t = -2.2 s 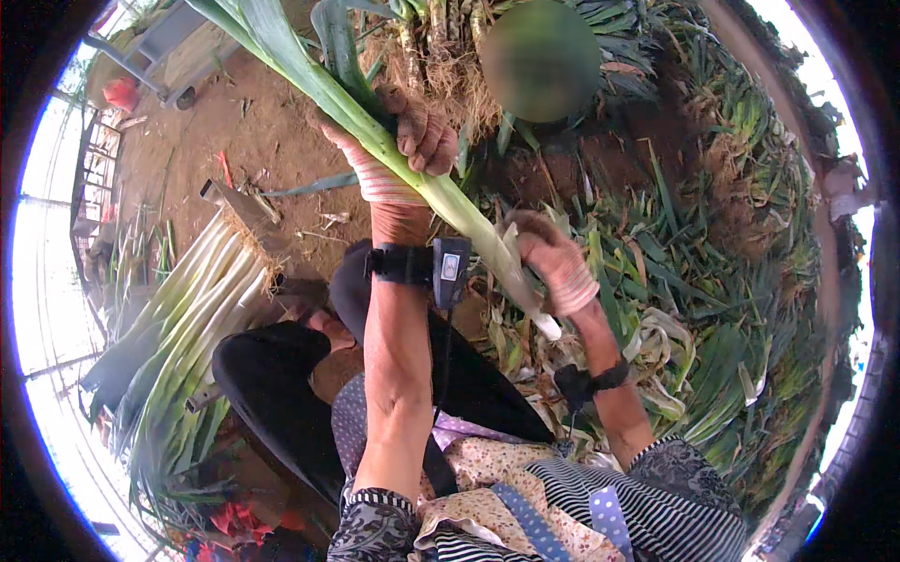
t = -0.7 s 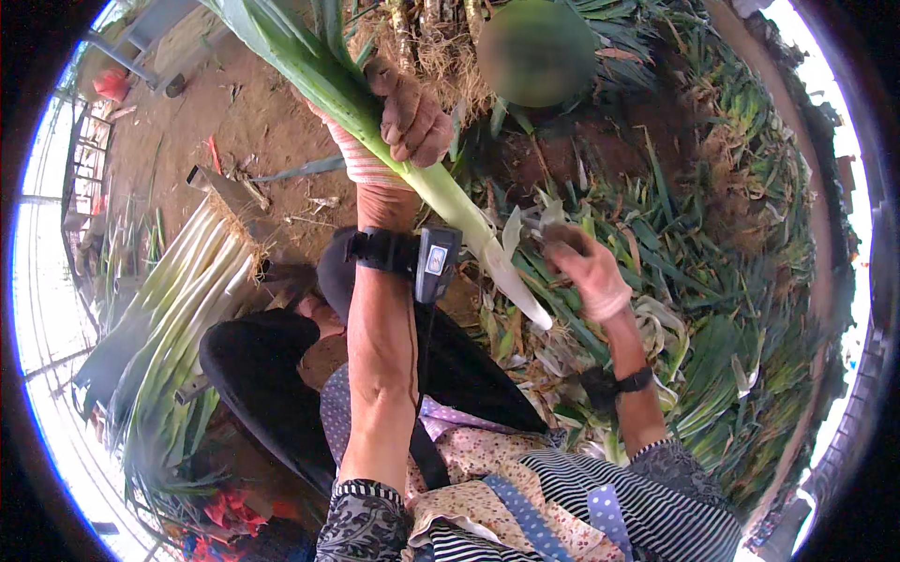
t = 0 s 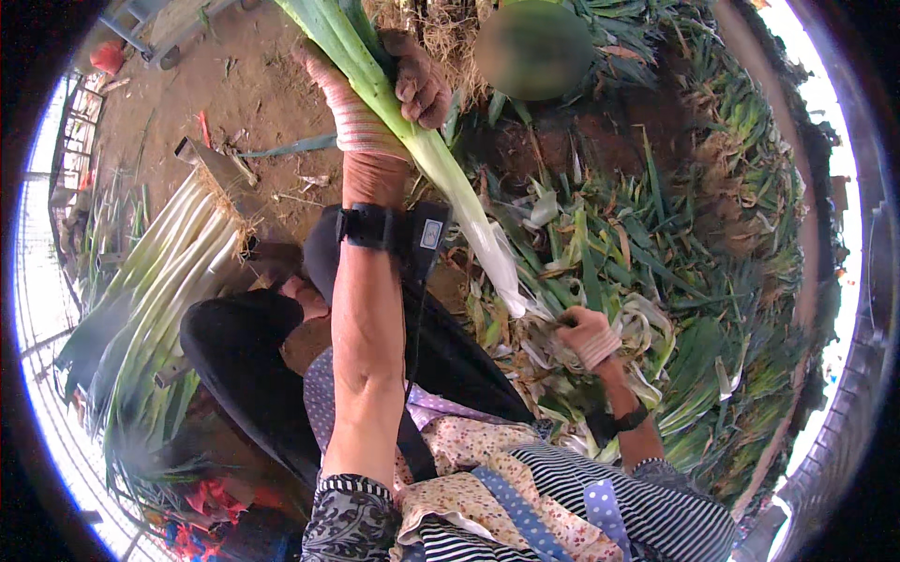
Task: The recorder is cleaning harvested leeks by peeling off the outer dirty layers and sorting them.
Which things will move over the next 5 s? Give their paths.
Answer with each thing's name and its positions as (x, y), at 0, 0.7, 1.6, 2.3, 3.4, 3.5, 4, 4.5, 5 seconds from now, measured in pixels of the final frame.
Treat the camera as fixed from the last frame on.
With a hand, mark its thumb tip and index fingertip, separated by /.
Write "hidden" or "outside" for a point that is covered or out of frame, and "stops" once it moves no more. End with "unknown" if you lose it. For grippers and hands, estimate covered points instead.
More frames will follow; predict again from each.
long leek with white stalk: (405, 126) (405, 141) (400, 142) (389, 126) (382, 101) (387, 102) (417, 104) (403, 99) (411, 105)
right hand: (558, 328)/(563, 316) (513, 268)/(505, 243) (495, 282)/(490, 270) (578, 343)/(587, 336) (554, 236)/(596, 200) (531, 209)/(582, 172) (514, 116)/(546, 85) (563, 148)/(576, 134) (527, 127)/(534, 120)

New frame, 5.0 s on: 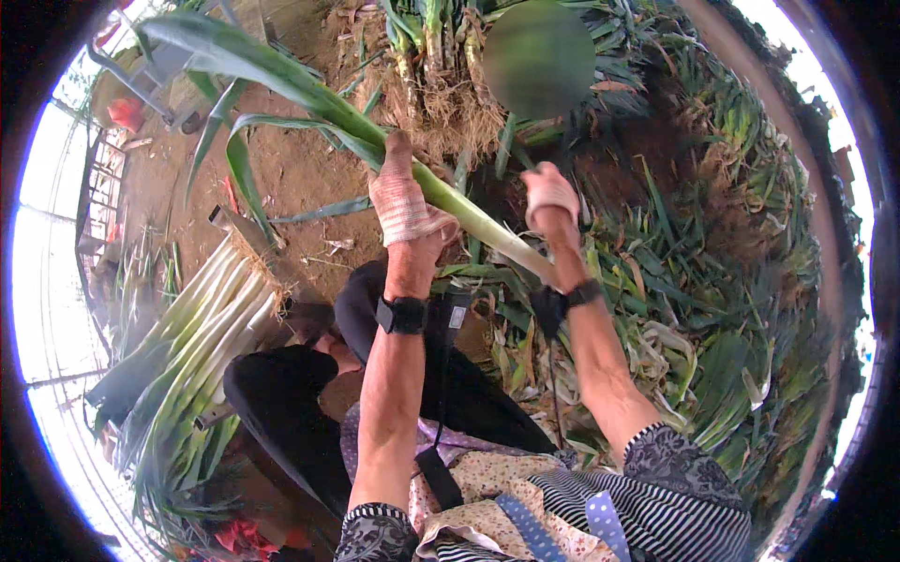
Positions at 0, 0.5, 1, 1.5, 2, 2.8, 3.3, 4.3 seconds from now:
long leek with white stalk: (415, 174) (403, 180) (401, 183) (407, 195) (391, 195) (413, 187) (419, 159) (455, 140)
left hand: (396, 124)/(406, 141) (368, 116)/(383, 137) (366, 117)/(377, 138) (356, 118)/(360, 134) (337, 119)/(347, 131) (342, 139)/(396, 124) (464, 153)/(496, 172) (417, 142)/(453, 135)
right hand: (525, 177)/(530, 169) (509, 241)/(504, 215) (545, 307)/(541, 299) (569, 362)/(577, 352) (564, 331)/(582, 297) (631, 367)/(645, 327) (617, 345)/(642, 319) (533, 328)/(553, 315)

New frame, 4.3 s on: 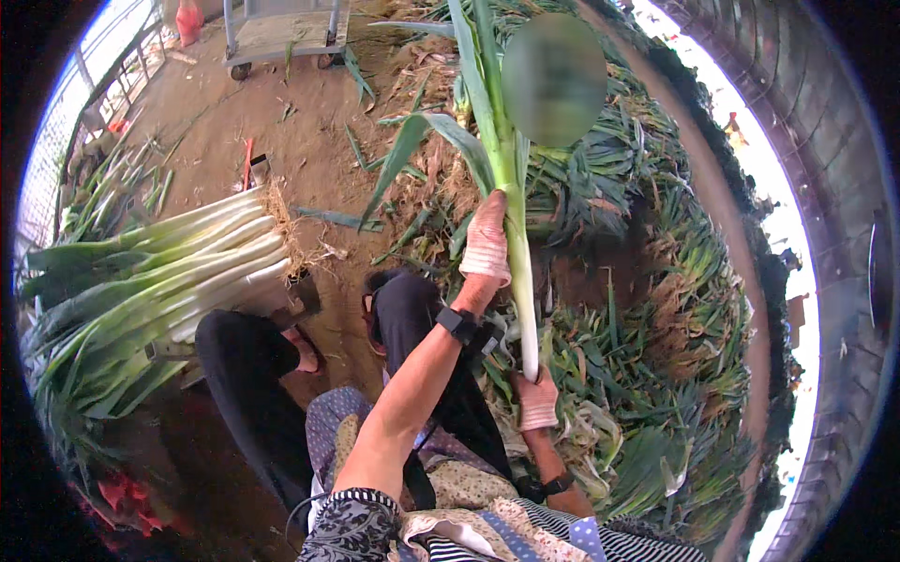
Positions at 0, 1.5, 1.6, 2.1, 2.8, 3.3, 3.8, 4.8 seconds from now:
long leek with white stalk: (510, 204) (492, 229) (496, 230) (476, 236) (482, 220) stops
left hand: (495, 193)/(514, 200) (486, 177)/(512, 188) (491, 182)/(513, 189) (482, 179)/(495, 191) (481, 186)/(478, 195) (499, 206)/(487, 200) (496, 196)/(462, 181) (492, 194)/(454, 183)
right hand: (510, 371)/(525, 367) (532, 392)/(532, 378) (562, 350)/(553, 342) (490, 332)/(489, 327) (518, 315)/(549, 278) (515, 305)/(525, 265) (513, 343)/(519, 316) (498, 298)/(519, 266)

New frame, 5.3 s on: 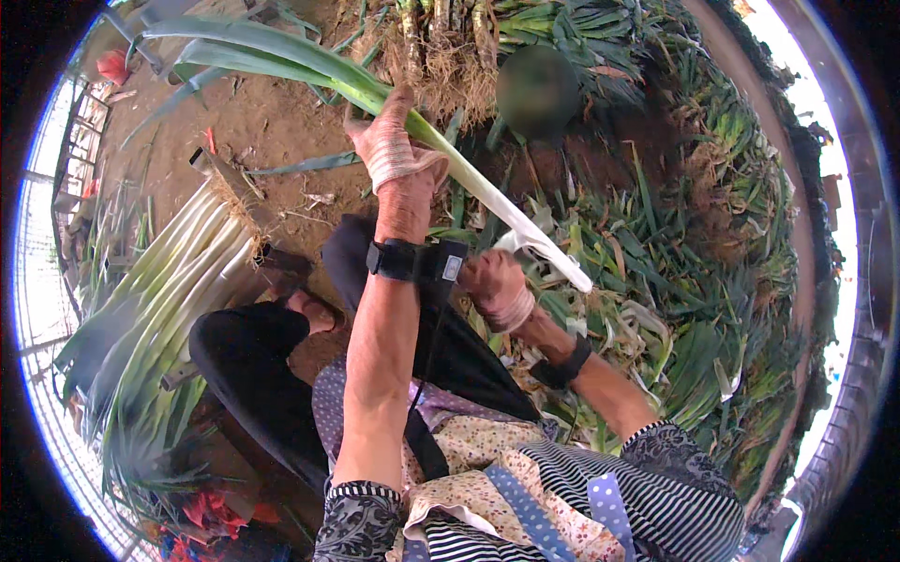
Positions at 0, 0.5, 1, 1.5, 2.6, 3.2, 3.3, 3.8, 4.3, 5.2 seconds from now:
long leek with white stalk: (415, 126) (408, 141) (404, 156) (388, 151) (392, 158) (379, 152) (372, 149) (386, 150) (404, 116) (78, 350)
left hand: (408, 86)/(369, 93) (386, 84)/(375, 93) (385, 90)/(378, 102) (353, 71)/(363, 70) (359, 72)/(374, 68) (342, 78)/(371, 65) (336, 79)/(366, 66) (346, 81)/(360, 98) (342, 80)/(361, 85) (84, 358)/(53, 349)
right hand: (471, 272)/(466, 257) (533, 340)/(522, 329) (561, 366)/(559, 356) (580, 335)/(584, 315) (555, 334)/(560, 310) (557, 327)/(557, 319) (562, 334)/(561, 325) (546, 319)/(556, 290) (635, 315)/(651, 295) (217, 214)/(206, 199)

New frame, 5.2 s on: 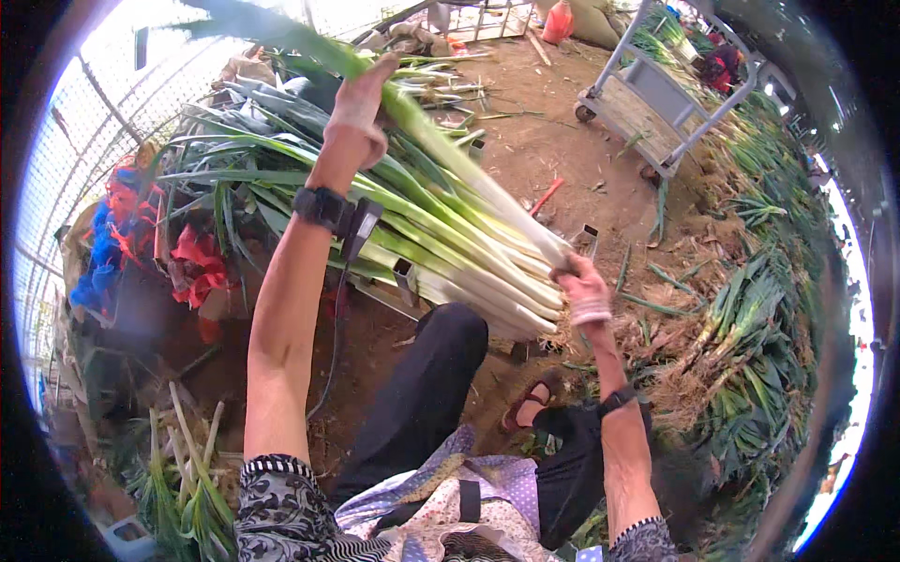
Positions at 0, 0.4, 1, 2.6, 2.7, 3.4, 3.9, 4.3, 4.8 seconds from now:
long leek with white stalk: (401, 110) (400, 176) (439, 213) (453, 189) (455, 189) (435, 177) (481, 190) (481, 190) hidden
left hand: (400, 124)/(404, 67) (375, 130)/(350, 137) (445, 193)/(429, 192) (424, 190)/(432, 173) (422, 189)/(430, 172) (395, 176)/(404, 156) (441, 155)/(442, 140) (686, 383)/(683, 375) (664, 349)/(664, 360)
right hand: (567, 279)/(572, 260) (549, 292)/(551, 272) (547, 299)/(551, 279) (553, 266)/(556, 266) (554, 263)/(558, 262) (544, 265)/(548, 264) (639, 280)/(635, 278) (648, 436)/(643, 438) (671, 373)/(673, 380)

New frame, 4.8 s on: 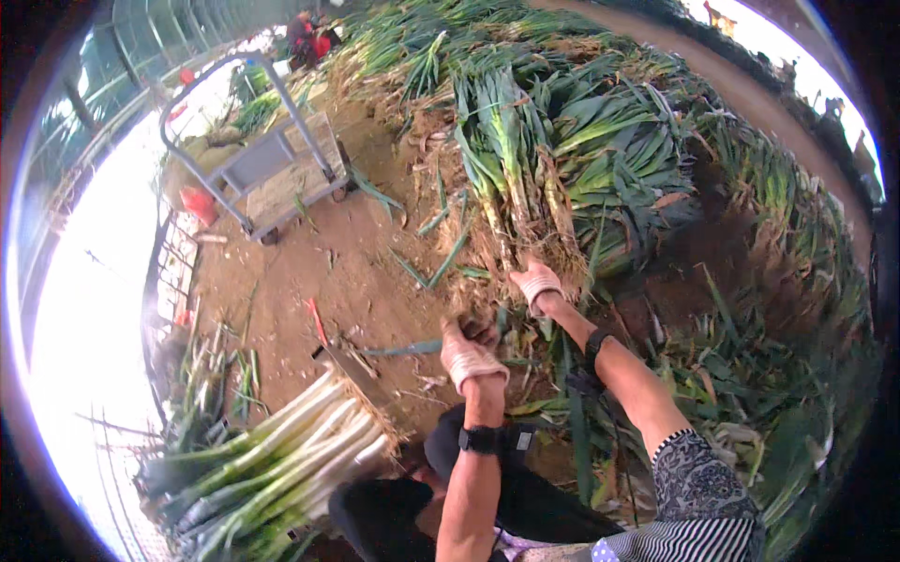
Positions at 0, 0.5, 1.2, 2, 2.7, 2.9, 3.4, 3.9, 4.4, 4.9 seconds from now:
leek with muddy outer skin: (487, 200) (494, 204) (591, 324) (613, 316) (579, 325) (606, 325) (585, 323) (596, 293) (597, 344) (582, 350)
left hand: (451, 318)/(467, 318) (445, 312)/(465, 315) (561, 308)/(580, 307) (602, 329)/(598, 329) (578, 309)/(557, 313) (651, 351)/(633, 342) (544, 306)/(545, 327) (619, 341)/(623, 357) (521, 305)/(553, 294) (548, 298)/(557, 302)
right hand: (512, 274)/(525, 266) (506, 260)/(518, 262) (710, 419)/(729, 380) (639, 432)/(640, 416) (638, 434)/(647, 421) (631, 427)/(638, 415) (628, 444)/(636, 426) (653, 402)/(649, 390) (676, 472)/(675, 455) (648, 431)/(651, 421)

